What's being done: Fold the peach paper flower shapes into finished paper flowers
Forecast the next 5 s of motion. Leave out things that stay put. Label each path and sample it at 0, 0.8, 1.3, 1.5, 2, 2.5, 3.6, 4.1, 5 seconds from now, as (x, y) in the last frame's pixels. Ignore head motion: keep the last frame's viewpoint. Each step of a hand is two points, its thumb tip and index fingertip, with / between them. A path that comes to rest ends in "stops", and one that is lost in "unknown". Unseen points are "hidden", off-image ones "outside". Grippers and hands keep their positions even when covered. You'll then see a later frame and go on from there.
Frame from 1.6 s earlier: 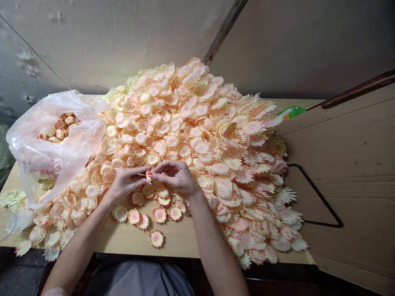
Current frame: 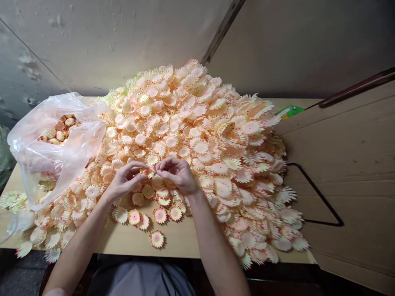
small stack of red-tipped peach paper flowers: (148, 172) (146, 174) (147, 175) (147, 174) (148, 176) (152, 172) (131, 165) (142, 166) (149, 174)
left hand: (147, 177)/(148, 170) (145, 172)/(141, 173) (147, 175)/(149, 171) (149, 178)/(152, 171) (152, 182)/(153, 172) (149, 175)/(149, 170) (137, 163)/(133, 163) (138, 173)/(139, 156) (149, 181)/(152, 169)
right hand: (158, 174)/(161, 171) (154, 176)/(160, 174) (153, 175)/(148, 176) (150, 175)/(152, 173) (152, 175)/(152, 176) (155, 176)/(159, 179) (159, 164)/(163, 164) (160, 161)/(167, 159) (151, 178)/(153, 172)

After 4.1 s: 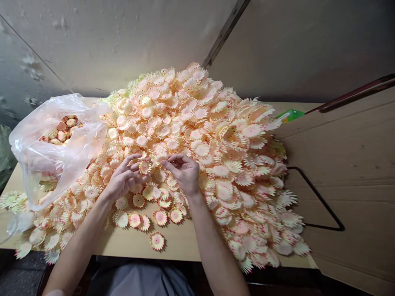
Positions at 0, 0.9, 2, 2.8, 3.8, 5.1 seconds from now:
small stack of red-tipped peach paper flowers: (144, 168) (150, 175) (150, 176) (146, 172) (149, 175) (149, 176)
left hand: (139, 174)/(141, 157) (151, 183)/(153, 170) (151, 184)/(152, 171) (147, 177)/(148, 168) (150, 182)/(151, 171) (151, 183)/(152, 172)
right hand: (162, 163)/(168, 161) (153, 180)/(154, 174) (153, 181)/(155, 175) (156, 177)/(162, 173) (152, 181)/(154, 175) (152, 179)/(154, 174)

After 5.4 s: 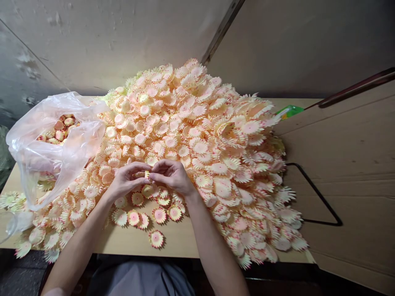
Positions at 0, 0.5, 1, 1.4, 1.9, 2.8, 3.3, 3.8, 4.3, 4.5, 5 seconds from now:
right hand: (150, 178)/(152, 173) (151, 177)/(154, 172) (156, 175)/(153, 173) (150, 176)/(152, 171) (150, 175)/(152, 173) (148, 181)/(156, 173) (152, 183)/(160, 173) (154, 178)/(161, 171) (151, 173)/(154, 171) (149, 174)/(152, 172) (149, 177)/(152, 173)

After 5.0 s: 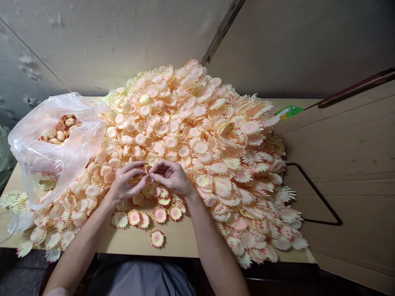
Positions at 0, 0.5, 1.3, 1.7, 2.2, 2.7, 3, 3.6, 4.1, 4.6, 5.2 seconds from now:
small stack of red-tipped peach paper flowers: (148, 171) (149, 171) (148, 172) (150, 173) (149, 172) (137, 164) (146, 173) (148, 175) (146, 172) (142, 169) (139, 168)
left hand: (146, 178)/(148, 176) (147, 178)/(147, 177) (141, 172)/(143, 174) (150, 182)/(151, 173) (150, 184)/(146, 172) (142, 173)/(134, 158) (149, 181)/(146, 167) (149, 185)/(148, 169) (147, 182)/(146, 167) (146, 178)/(141, 163) (147, 175)/(138, 164)
right hand: (150, 177)/(153, 173) (150, 178)/(152, 174) (159, 171)/(155, 171) (152, 173)/(153, 172) (154, 171)/(158, 168) (167, 160)/(170, 161) (152, 174)/(155, 175) (150, 178)/(152, 178) (155, 173)/(159, 176) (159, 173)/(163, 175) (158, 185)/(160, 182)

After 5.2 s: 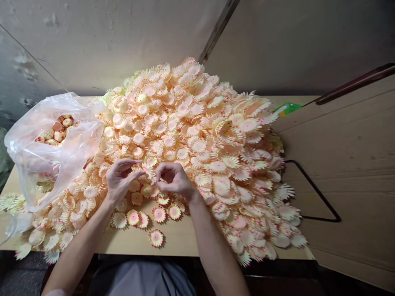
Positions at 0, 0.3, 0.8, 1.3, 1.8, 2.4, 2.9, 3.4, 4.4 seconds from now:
small stack of red-tipped peach paper flowers: (137, 168) (138, 169) (135, 164) (144, 170) (146, 171) (146, 169) (146, 171) (146, 172) (147, 174)
left hand: (145, 175)/(135, 164) (146, 175)/(136, 164) (140, 169)/(131, 159) (145, 177)/(142, 166) (147, 179)/(145, 166) (144, 177)/(141, 165) (144, 178)/(141, 165) (146, 183)/(146, 169) (147, 180)/(142, 170)
right hand: (156, 185)/(158, 181) (158, 191)/(159, 188) (161, 169)/(163, 170) (149, 174)/(152, 169) (150, 174)/(154, 169) (153, 171)/(158, 168) (155, 172)/(150, 171) (150, 174)/(150, 171) (151, 180)/(158, 177)

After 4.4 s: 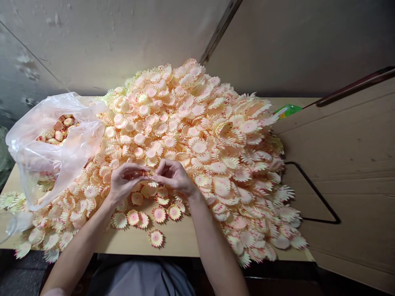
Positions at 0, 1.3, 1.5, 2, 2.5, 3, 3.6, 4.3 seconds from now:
small stack of red-tipped peach paper flowers: (147, 174) (144, 172) (139, 169) (148, 174) (148, 176) (147, 170) (149, 173) (136, 165)
left hand: (148, 180)/(143, 170) (146, 183)/(140, 172) (144, 181)/(134, 163) (149, 184)/(147, 170) (149, 186)/(149, 172) (145, 178)/(143, 168) (149, 183)/(150, 172) (141, 173)/(136, 161)
right hand: (152, 180)/(158, 177) (161, 161)/(165, 167) (162, 158)/(169, 156) (150, 175)/(153, 170) (149, 176)/(152, 172) (154, 170)/(159, 167) (150, 173)/(149, 173) (165, 164)/(172, 163)

